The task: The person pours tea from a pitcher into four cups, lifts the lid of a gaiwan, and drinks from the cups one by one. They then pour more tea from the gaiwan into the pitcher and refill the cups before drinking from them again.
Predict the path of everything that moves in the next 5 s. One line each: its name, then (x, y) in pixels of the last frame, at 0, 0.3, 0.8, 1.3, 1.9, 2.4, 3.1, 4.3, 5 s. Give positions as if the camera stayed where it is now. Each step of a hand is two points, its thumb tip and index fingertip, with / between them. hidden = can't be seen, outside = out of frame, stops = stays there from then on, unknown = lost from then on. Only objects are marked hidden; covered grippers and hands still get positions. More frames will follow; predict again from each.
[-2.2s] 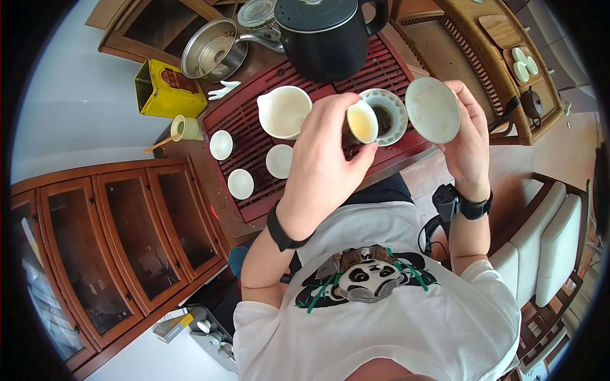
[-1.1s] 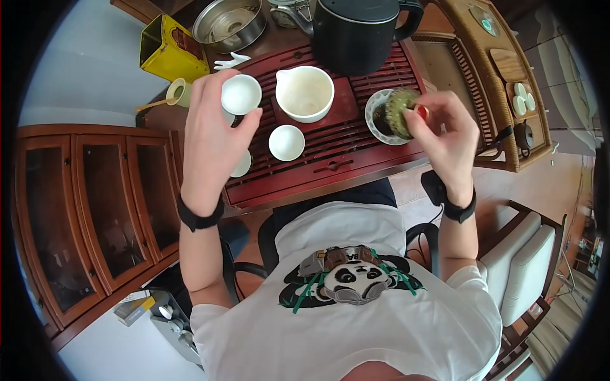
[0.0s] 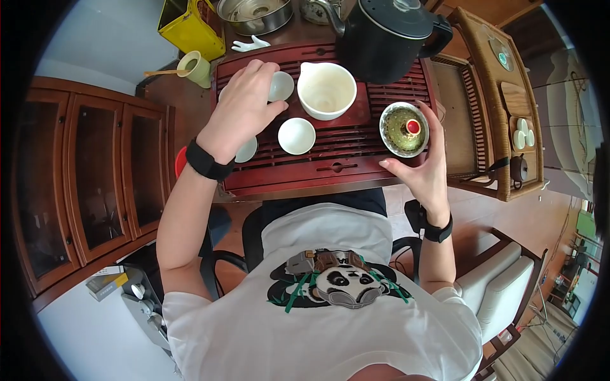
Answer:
green gaiwan lid with red knob: (406, 129) (406, 129) (407, 128) (408, 131) (411, 141) (408, 140) (387, 90) (350, 58) (344, 59)
gaiwan bowl with patterned rim: (404, 130) (404, 130) (404, 129) (404, 128) (404, 136) (401, 135) (375, 91) (340, 64) (338, 63)
left hand: (278, 103)/(275, 70) (273, 102)/(269, 59) (412, 190)/(422, 131) (420, 199)/(414, 133) (424, 224)/(411, 145) (423, 227)/(407, 144) (423, 177)/(376, 88) (397, 135)/(322, 57) (393, 132)/(318, 62)
right hand: (383, 160)/(421, 105) (380, 155)/(416, 100) (382, 149)/(416, 107) (385, 147)/(419, 107) (383, 154)/(424, 112) (384, 149)/(423, 111) (363, 121)/(382, 57) (351, 88)/(343, 24) (344, 86)/(335, 26)

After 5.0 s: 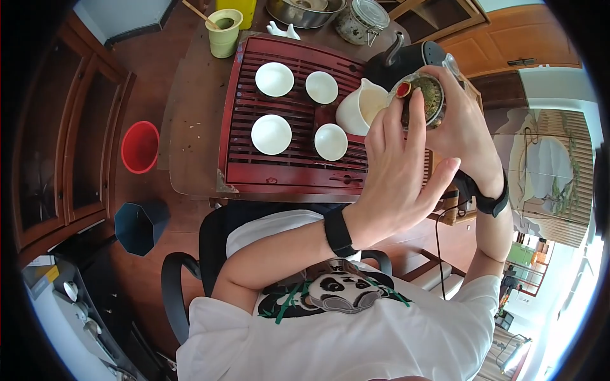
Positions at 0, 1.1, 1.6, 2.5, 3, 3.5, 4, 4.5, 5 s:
green gaiwan lid with red knob: (420, 99) (416, 95) (412, 96) (420, 157) (415, 151) (421, 149) (417, 151) (426, 152) (417, 150)
gaiwan bowl with patterned rim: (419, 101) (420, 98) (418, 99) (418, 157) (413, 151) stops
right hand: (409, 118)/(424, 71) (411, 113)/(422, 64) (409, 115)/(417, 67) (402, 165)/(430, 144) (396, 160)/(427, 140) (401, 167)/(438, 130) (421, 158)/(429, 146) (431, 156)/(436, 145) (421, 157)/(428, 144)

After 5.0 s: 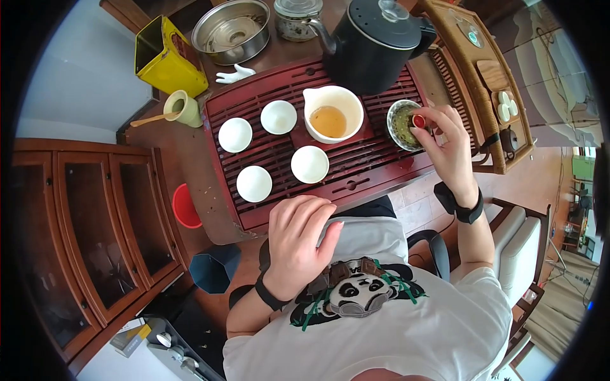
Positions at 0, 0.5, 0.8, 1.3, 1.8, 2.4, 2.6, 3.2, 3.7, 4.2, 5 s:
white spouted pitcher: (334, 114) (334, 114) (334, 114) (351, 118) (325, 153) (278, 104) (264, 111) (253, 107) (249, 104) (278, 93) (307, 84)
left hand: (334, 223)/(332, 208) (320, 222)/(310, 229) (307, 220)/(291, 236) (288, 189)/(274, 199) (235, 162)/(244, 179) (189, 189)/(187, 196) (190, 190)/(188, 196) (185, 188)/(184, 195) (189, 192)/(187, 203) stops
right hand: (417, 131)/(418, 114) (339, 178)/(398, 98) (316, 152)/(360, 80) (324, 157)/(352, 89) (305, 206)/(313, 118) (270, 156)/(253, 90) (253, 164)/(238, 105) (246, 160)/(226, 107) (239, 162)/(224, 105) (268, 144)/(254, 88) (299, 136)/(283, 79)

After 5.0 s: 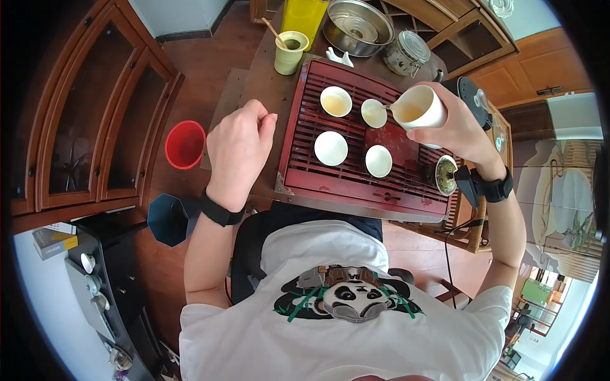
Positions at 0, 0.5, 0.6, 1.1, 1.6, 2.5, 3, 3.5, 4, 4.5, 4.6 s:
white spouted pitcher: (417, 108) (412, 111) (411, 111) (387, 128) (370, 139) (367, 143) (409, 158) stops
right hand: (410, 135)/(412, 93) (404, 138)/(406, 96) (403, 138)/(406, 94) (385, 162)/(377, 104) (371, 175)/(360, 112) (367, 179)/(358, 113) (406, 192)/(406, 130) stops

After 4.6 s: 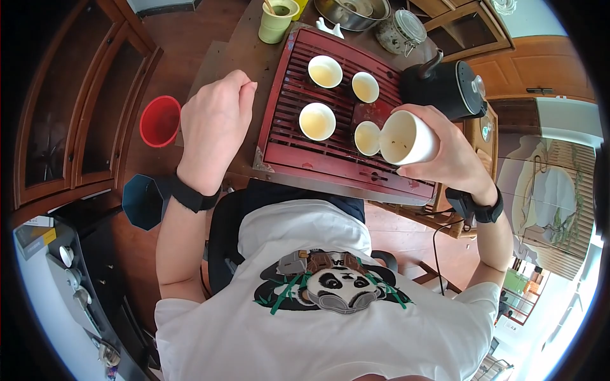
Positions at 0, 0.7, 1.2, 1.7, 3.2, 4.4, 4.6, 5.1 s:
green gaiwan lid with red knob: (442, 159) (442, 159) (442, 159) (442, 159) (442, 159) (442, 159) (439, 157) (435, 171)
gaiwan bowl with patterned rim: (442, 161) (442, 161) (442, 161) (442, 161) (442, 161) (442, 161) (436, 157) (427, 169)
white spouted pitcher: (408, 138) (413, 139) (426, 144) (419, 151) (422, 118) (409, 112) stops
small teacup with white interior: (368, 138) (368, 138) (368, 138) (368, 138) (368, 138) (368, 140) (382, 149) (405, 169)
left hand: (252, 83)/(243, 89) (248, 83)/(248, 83) (249, 82)/(243, 87) (251, 84)/(245, 91) (279, 98)/(273, 100) (364, 157)/(375, 122) (378, 164)/(395, 131) (399, 183)/(416, 145)
right hand: (402, 172)/(401, 111) (409, 175)/(409, 110) (422, 178)/(424, 116) (420, 172)/(415, 125) (401, 130)/(435, 107) (427, 169)/(466, 143) (420, 165)/(447, 138) (416, 176)/(445, 153)

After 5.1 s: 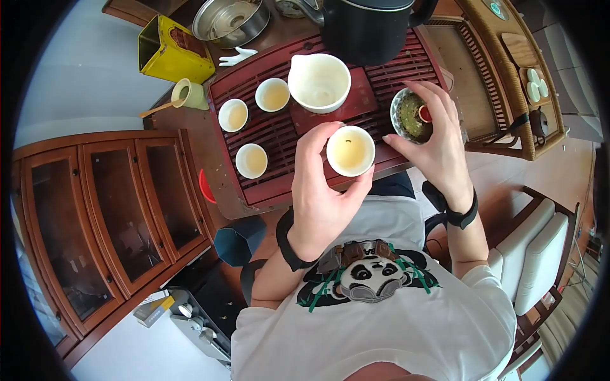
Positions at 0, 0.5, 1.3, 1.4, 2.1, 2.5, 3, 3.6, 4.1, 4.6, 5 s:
green gaiwan lid with red knob: (417, 115) (420, 120) (432, 120) (434, 119) (470, 108) (476, 107) (481, 109) (477, 110) (474, 112) (469, 114) (465, 115)
small teacup with white interior: (351, 151) (366, 143) (386, 127) (387, 125) (411, 116) (420, 118) (425, 121) (419, 119) (408, 116) (393, 122) (388, 128)
left hand: (361, 166)/(333, 122) (379, 162)/(351, 115) (390, 146)/(379, 100) (392, 145)/(381, 98) (408, 136)/(416, 88) (411, 136)/(434, 92) (412, 135)/(445, 100) (406, 132)/(441, 100) (406, 134)/(422, 106) (392, 140)/(403, 119) (391, 146)/(396, 122)
right hand: (396, 137)/(413, 85) (398, 143)/(418, 89) (430, 130)/(436, 109) (432, 130)/(436, 109) (466, 114)/(475, 98) (470, 113)/(479, 97) (473, 114)/(483, 99) (470, 117)/(479, 98) (465, 119)/(476, 102) (462, 121)/(472, 104) (458, 123)/(470, 105)

